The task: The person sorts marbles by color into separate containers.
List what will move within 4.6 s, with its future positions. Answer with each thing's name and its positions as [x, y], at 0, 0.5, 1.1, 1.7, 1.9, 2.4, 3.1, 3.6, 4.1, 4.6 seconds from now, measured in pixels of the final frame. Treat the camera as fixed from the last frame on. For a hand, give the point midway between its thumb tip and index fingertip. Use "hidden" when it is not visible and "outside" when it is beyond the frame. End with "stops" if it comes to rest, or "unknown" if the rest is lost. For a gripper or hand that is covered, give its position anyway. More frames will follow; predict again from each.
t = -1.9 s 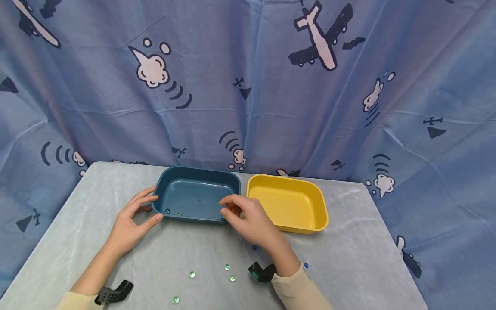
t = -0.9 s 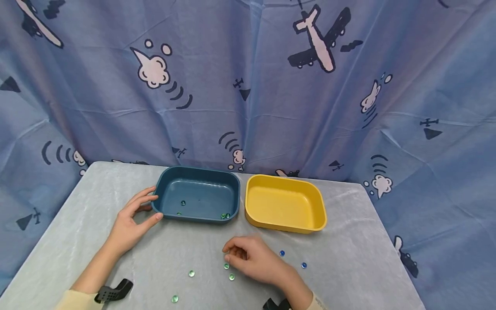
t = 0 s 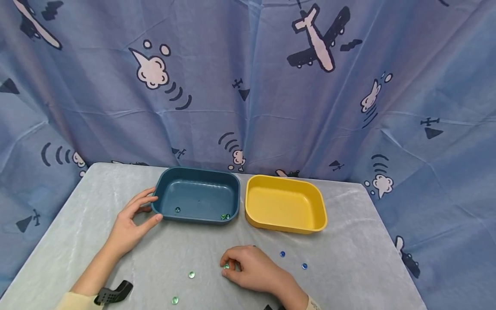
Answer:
green glass marble: [226, 267] [226, 266] [220, 260] [213, 244] [213, 238] [212, 219] [217, 198] [220, 192] [173, 208] [173, 208]
right hand: [230, 270] [231, 269] [226, 262] [220, 246] [218, 240] [218, 221] [224, 198] [227, 193] [225, 193] [224, 196]

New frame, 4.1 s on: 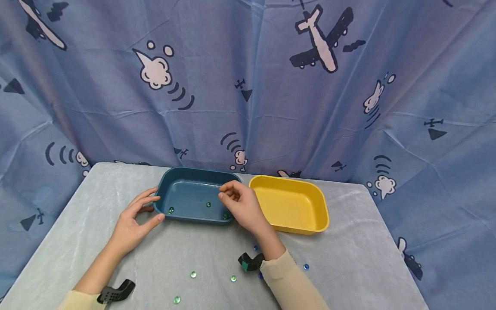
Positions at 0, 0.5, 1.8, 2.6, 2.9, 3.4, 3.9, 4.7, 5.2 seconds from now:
green glass marble: [193, 274] [193, 274] [193, 274] hidden hidden [193, 273] [191, 271] [196, 249] [208, 230]
right hand: [228, 193] [226, 196] [208, 241] [195, 270] [195, 272] [198, 278] [197, 274] [201, 253] [211, 234]

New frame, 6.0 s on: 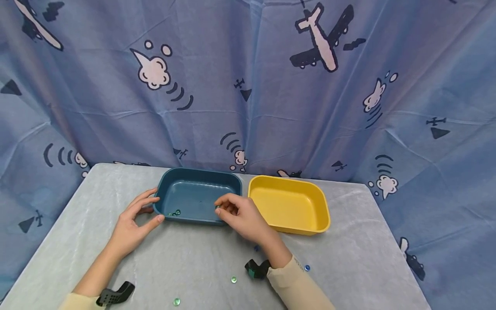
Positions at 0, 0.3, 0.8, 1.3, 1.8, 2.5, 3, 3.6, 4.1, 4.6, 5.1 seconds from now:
green glass marble: [218, 207] [219, 205] [200, 218] [200, 218] [200, 218] [200, 218] hidden hidden hidden hidden hidden
right hand: [223, 209] [224, 206] [225, 204] [224, 206] [220, 211] [198, 241] [187, 266] [180, 297] [179, 305] [182, 305] [180, 297]

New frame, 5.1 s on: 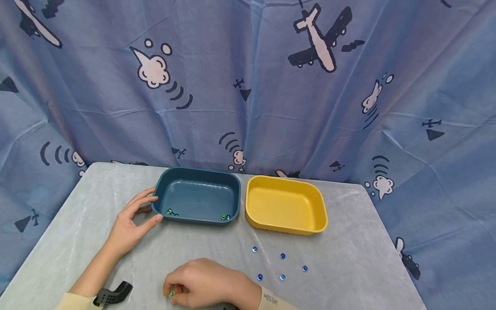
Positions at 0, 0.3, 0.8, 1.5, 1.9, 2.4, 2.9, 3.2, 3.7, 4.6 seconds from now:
green glass marble: [171, 294] [172, 283] [180, 262] [201, 229] [214, 211] [221, 201] [208, 210] stops
right hand: [179, 297] [179, 287] [187, 265] [204, 233] [216, 213] [225, 203] [228, 202] [228, 203] [227, 204] [233, 225]

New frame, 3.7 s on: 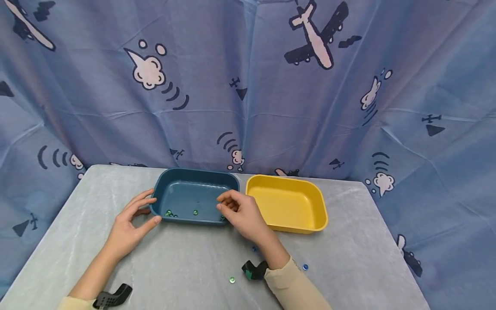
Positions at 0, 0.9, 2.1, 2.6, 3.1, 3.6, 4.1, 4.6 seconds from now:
green glass marble: [232, 279] [232, 279] [232, 279] [232, 279] [232, 279] [233, 276] [230, 266] [227, 253]
right hand: [225, 204] [232, 226] [239, 276] [237, 282] [237, 282] [238, 278] [237, 268] [232, 254]

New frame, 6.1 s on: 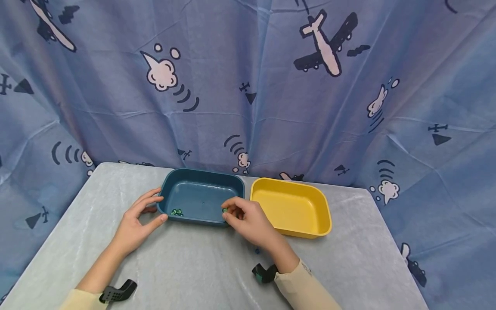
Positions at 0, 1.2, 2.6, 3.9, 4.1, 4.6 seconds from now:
green glass marble: [225, 210] [183, 213] stops
right hand: [230, 213] [228, 208] [225, 256] outside outside outside

